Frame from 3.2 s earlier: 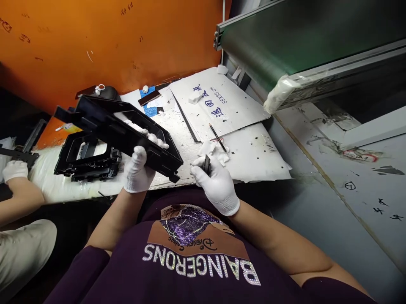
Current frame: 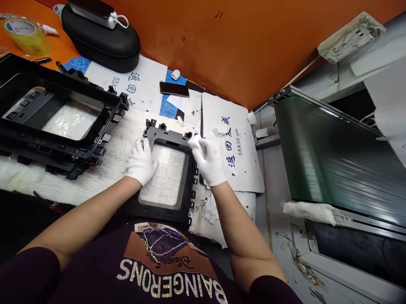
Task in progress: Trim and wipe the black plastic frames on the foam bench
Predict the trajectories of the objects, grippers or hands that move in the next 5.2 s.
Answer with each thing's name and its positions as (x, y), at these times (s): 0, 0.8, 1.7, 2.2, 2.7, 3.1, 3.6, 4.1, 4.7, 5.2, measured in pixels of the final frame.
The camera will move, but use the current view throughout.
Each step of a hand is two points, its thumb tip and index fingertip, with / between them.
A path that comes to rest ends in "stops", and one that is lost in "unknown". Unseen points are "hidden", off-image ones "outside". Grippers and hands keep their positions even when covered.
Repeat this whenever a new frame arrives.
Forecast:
white wiping pad: (194, 142) (170, 139) (176, 141) (182, 145) (173, 138) (171, 136) (175, 138) (195, 140) (154, 142) (152, 145)
left hand: (155, 158)/(144, 139) (148, 162)/(147, 140) (148, 164)/(147, 141) (147, 165)/(148, 140) (148, 164)/(147, 141) (148, 163)/(148, 140) (149, 163)/(147, 139) (150, 162)/(143, 141) (144, 185)/(132, 166) (146, 176)/(135, 158)
right hand: (192, 146)/(194, 142) (178, 144)/(169, 142) (181, 144)/(174, 145) (180, 145)/(178, 147) (176, 144)/(172, 145) (171, 142)/(167, 141) (172, 142)/(172, 140) (197, 141)/(190, 142) (153, 147)/(151, 149) (149, 148)/(145, 145)

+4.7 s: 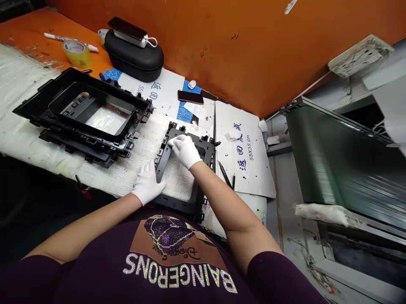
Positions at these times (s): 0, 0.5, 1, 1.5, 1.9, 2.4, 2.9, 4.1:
black plastic frame: (182, 173) (183, 172) (180, 173) (181, 171) (187, 170) (188, 167) (187, 168) (186, 171)
white wiping pad: (172, 142) (168, 144) (171, 140) (170, 171) (163, 192) (170, 153) (161, 182) (165, 199)
left hand: (163, 179)/(153, 161) (165, 171)/(156, 154) (164, 172)/(157, 155) (160, 202)/(151, 167) (167, 201)/(156, 171) stops
right hand: (173, 145)/(171, 148) (169, 147)/(165, 144) (172, 142)/(167, 142) (172, 174)/(165, 171) (164, 200)/(163, 190) (171, 157)/(168, 153) (163, 190)/(160, 186) (163, 202)/(161, 202)

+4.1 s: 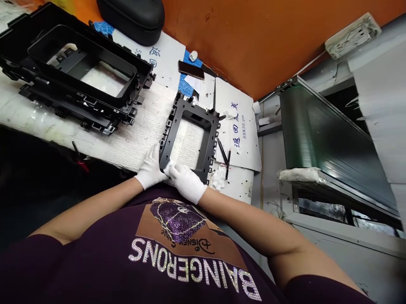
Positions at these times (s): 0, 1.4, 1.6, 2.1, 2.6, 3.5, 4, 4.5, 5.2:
white wiping pad: (168, 169) (201, 176) (199, 167) (201, 174) (204, 176) (225, 133) (212, 129) (218, 119) (207, 158)
left hand: (169, 171)/(160, 143) (191, 177)/(182, 168) (191, 178)/(181, 168) (191, 177)/(182, 168) (190, 176)/(182, 167) (195, 179)/(187, 169) (195, 179)/(189, 171) (195, 179)/(187, 170) (194, 178)/(187, 166)
right hand: (167, 171)/(164, 172) (202, 182)/(196, 175) (202, 177)/(195, 172) (202, 178)/(197, 178) (207, 181)/(199, 176) (227, 141)/(223, 132) (215, 133)/(210, 131) (219, 125)/(211, 122) (204, 166)/(201, 159)

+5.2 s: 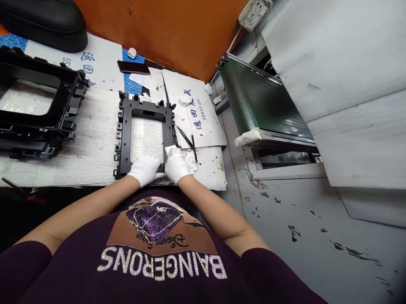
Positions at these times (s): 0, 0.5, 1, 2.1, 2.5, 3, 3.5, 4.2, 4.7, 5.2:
white wiping pad: (170, 150) (171, 163) (171, 147) (165, 106) (166, 110) (165, 107) (163, 114) (132, 104) (121, 107) (119, 125)
left hand: (163, 173)/(155, 164) (161, 173)/(154, 165) (162, 172)/(155, 165) (163, 173)/(156, 167) (164, 171)/(154, 165) (162, 175)/(154, 168) (128, 149)/(116, 134) (129, 151)/(117, 137) (129, 148)/(115, 134) (128, 149)/(114, 135)
right hand: (169, 159)/(167, 153) (170, 182)/(170, 164) (170, 159)/(169, 145) (165, 110)/(161, 106) (165, 119)/(164, 114) (163, 113)/(161, 105) (170, 121)/(157, 117) (135, 110)/(125, 112) (125, 119)/(118, 118) (125, 135)/(119, 133)

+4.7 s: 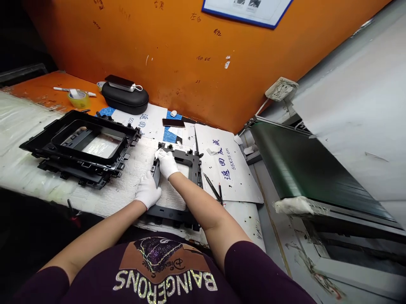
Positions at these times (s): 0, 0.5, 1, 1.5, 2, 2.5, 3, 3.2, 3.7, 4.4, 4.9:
white wiping pad: (159, 153) (154, 168) (161, 147) (187, 151) (163, 147) (152, 175) (155, 168) (157, 164) (163, 146) (151, 200) (183, 214)
left hand: (157, 188)/(149, 173) (156, 190)/(148, 174) (155, 191)/(148, 171) (156, 190)/(148, 173) (155, 217)/(144, 185) (154, 214)/(145, 187) (153, 207)/(147, 190) (154, 215)/(145, 188) (153, 215)/(146, 188) (153, 213)/(145, 192) (154, 215)/(146, 189)
right hand: (160, 162)/(154, 160) (156, 177)/(153, 174) (159, 155)/(155, 148) (174, 154)/(176, 153) (160, 153)/(158, 147) (153, 187)/(146, 179) unknown

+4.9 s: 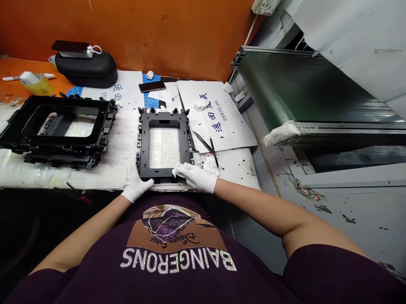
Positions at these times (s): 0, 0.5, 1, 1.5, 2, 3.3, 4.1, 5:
white wiping pad: (176, 171) (139, 167) (187, 169) (179, 171) (185, 173) hidden (136, 168) (186, 161)
left hand: (151, 179)/(138, 159) (152, 178)/(138, 160) (151, 179)/(136, 160) (152, 180)/(138, 159) (152, 180)/(137, 159) (153, 180)/(136, 160) (152, 181)/(140, 163) (168, 181)/(161, 162)
right hand: (188, 178)/(172, 177) (142, 178)/(135, 175) (196, 178)/(184, 172) (191, 177)/(178, 179) (190, 175)/(181, 178) unknown

